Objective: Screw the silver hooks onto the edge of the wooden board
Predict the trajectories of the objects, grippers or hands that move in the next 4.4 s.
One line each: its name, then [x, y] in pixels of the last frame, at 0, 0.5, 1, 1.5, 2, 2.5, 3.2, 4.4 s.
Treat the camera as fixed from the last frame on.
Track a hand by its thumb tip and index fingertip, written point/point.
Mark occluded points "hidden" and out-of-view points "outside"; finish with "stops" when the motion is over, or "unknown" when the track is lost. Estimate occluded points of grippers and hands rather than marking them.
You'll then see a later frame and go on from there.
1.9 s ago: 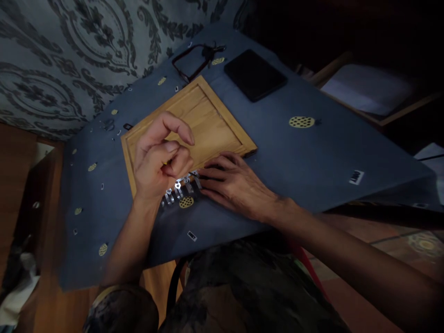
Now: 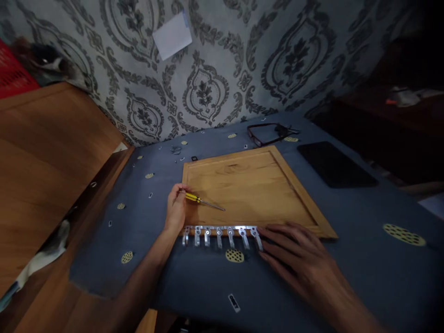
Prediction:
yellow and black screwdriver: [199, 200] [207, 195] stops
small metal screw: hidden hidden hidden hidden [188, 167] [256, 225] hidden [255, 227]
left hand: [186, 189]/[187, 189] [182, 167]/[180, 165] [180, 163]/[178, 159] [178, 162]/[175, 158] [189, 172]/[189, 170] [248, 222]/[255, 225] [251, 227]/[257, 232] [249, 226]/[254, 232]

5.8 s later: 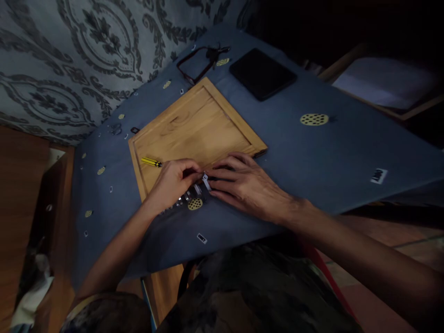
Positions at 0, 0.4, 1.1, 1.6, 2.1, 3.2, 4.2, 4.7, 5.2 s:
yellow and black screwdriver: [156, 164] [156, 164] [156, 164] [156, 164] [156, 164] [160, 165] [125, 193] [147, 185] [163, 180]
left hand: [201, 174]/[201, 177] [200, 175]/[200, 178] [202, 175]/[202, 177] [200, 174]/[202, 180] [198, 176]/[203, 175] [146, 173]/[150, 168] [103, 185]/[106, 184] [135, 177]/[137, 174] [153, 172]/[153, 167]

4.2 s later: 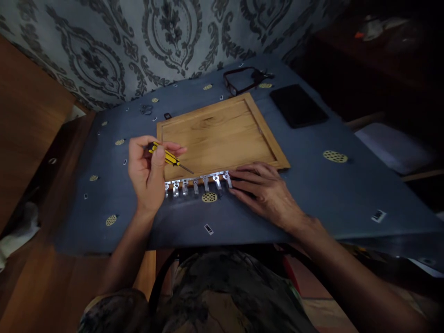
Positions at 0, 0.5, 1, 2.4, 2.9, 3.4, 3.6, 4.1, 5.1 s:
yellow and black screwdriver: [173, 160] [212, 156] [231, 156] [253, 151] [249, 149] [242, 144] [246, 141] [238, 141] [233, 144]
left hand: [163, 145]/[159, 146] [202, 146]/[202, 144] [219, 147]/[219, 143] [254, 120]/[248, 132] [245, 112]/[236, 142] [258, 120]/[237, 132] [261, 124]/[246, 134] [245, 146]/[234, 140] [235, 143]/[227, 143]

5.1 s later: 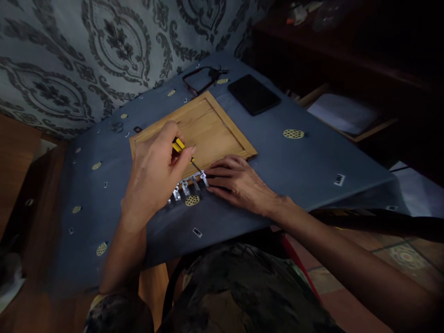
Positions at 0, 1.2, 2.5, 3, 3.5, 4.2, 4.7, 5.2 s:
yellow and black screwdriver: [183, 151] [185, 150] [185, 156] [189, 162] [184, 159] [177, 154] [190, 169] [190, 169]
left hand: [191, 147]/[183, 149] [194, 149]/[189, 141] [184, 156]/[189, 148] [192, 152]/[188, 146] [189, 157]/[188, 148] [176, 154]/[179, 148] [186, 157]/[188, 153] [193, 155]/[187, 148]

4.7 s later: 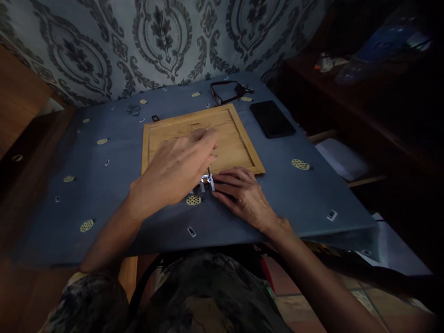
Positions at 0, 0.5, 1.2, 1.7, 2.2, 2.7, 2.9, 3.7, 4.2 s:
yellow and black screwdriver: [209, 168] [208, 167] [209, 164] [216, 148] [216, 164] [209, 144] [221, 160] [220, 163] [215, 157]
left hand: [209, 155]/[211, 152] [216, 155]/[210, 147] [207, 157]/[210, 154] [235, 132]/[229, 149] [226, 119]/[222, 146] [227, 85]/[213, 134] [232, 96]/[219, 140] [237, 115]/[225, 146] [229, 102]/[221, 136]

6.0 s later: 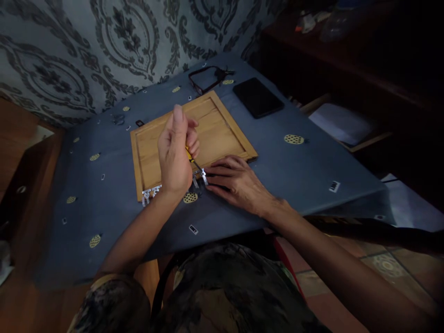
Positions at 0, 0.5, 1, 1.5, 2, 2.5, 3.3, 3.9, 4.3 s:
yellow and black screwdriver: [189, 154] [192, 154] [187, 156] [199, 161] [188, 152] [174, 145] [186, 153] [187, 157] [187, 157]
left hand: [165, 93]/[194, 130] [202, 99]/[206, 133] [188, 112]/[188, 135] [201, 97]/[203, 129] [209, 150]/[194, 157] [196, 144]/[186, 151] [203, 153]/[194, 163] [202, 157]/[195, 164] [201, 158]/[196, 163]

